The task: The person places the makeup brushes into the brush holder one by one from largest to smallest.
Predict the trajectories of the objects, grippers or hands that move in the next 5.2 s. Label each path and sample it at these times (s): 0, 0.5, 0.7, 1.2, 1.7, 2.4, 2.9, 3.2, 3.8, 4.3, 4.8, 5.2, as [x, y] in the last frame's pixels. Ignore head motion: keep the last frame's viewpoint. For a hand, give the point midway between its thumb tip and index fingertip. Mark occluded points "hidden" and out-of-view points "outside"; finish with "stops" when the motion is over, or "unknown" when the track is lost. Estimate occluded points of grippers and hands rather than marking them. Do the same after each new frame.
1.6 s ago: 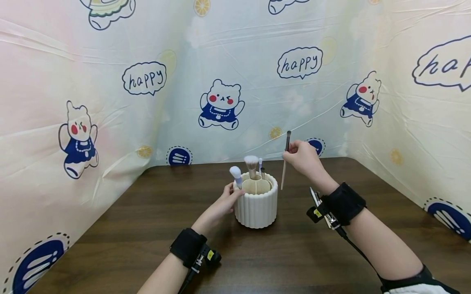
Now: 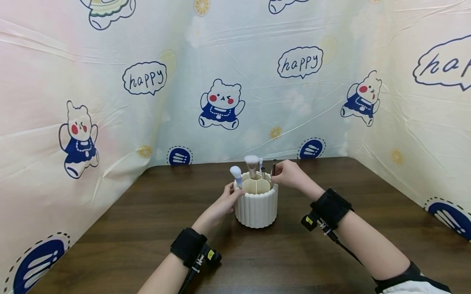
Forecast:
right hand: [267, 179] [267, 183] [266, 184] [266, 184] [264, 180] [269, 184] [268, 191] [268, 189] stops

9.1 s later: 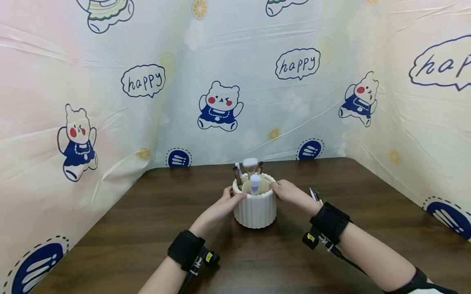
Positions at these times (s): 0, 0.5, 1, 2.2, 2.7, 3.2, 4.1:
slim pink brush with gray-brown head: hidden hidden hidden [324, 209] [324, 209] [325, 208] [312, 169]
right hand: [269, 189] [267, 191] [266, 189] [317, 191] [320, 200] [316, 204] [306, 169]

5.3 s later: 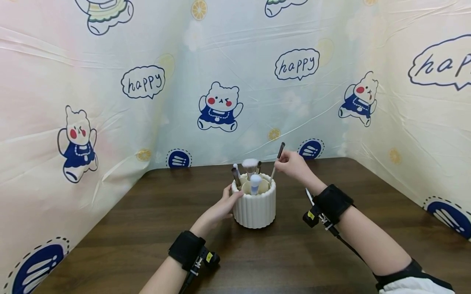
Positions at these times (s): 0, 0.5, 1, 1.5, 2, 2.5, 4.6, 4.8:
slim pink brush with gray-brown head: [277, 163] [269, 173] [267, 173] [266, 173] [264, 172] [260, 169] stops
right hand: [271, 165] [265, 178] [262, 180] [261, 181] [261, 182] [259, 180] [313, 205] [314, 202]

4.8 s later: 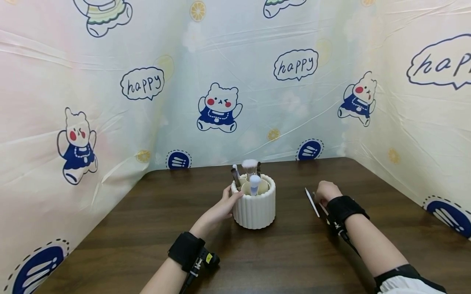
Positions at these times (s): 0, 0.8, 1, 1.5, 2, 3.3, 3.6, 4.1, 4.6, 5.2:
small pink brush with dark tip: [320, 206] [317, 172] [304, 162] [285, 161] [279, 158] [268, 175] [266, 175] [264, 173] [259, 171] [259, 171]
right hand: [313, 202] [312, 162] [299, 157] [281, 155] [275, 153] [263, 182] [263, 182] [258, 181] [260, 180] [265, 183]

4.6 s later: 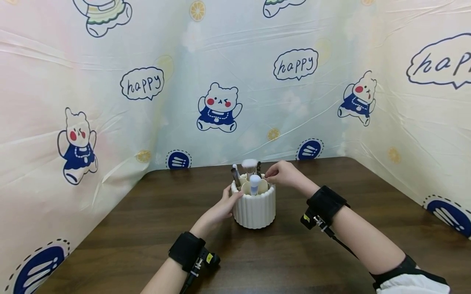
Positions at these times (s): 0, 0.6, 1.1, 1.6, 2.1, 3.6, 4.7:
thin lavender-white brush: [312, 201] [312, 201] [312, 201] [312, 201] [312, 201] [313, 202] [316, 182]
right hand: [260, 180] [265, 183] [265, 182] [282, 184] [298, 195] [306, 203] [308, 184]

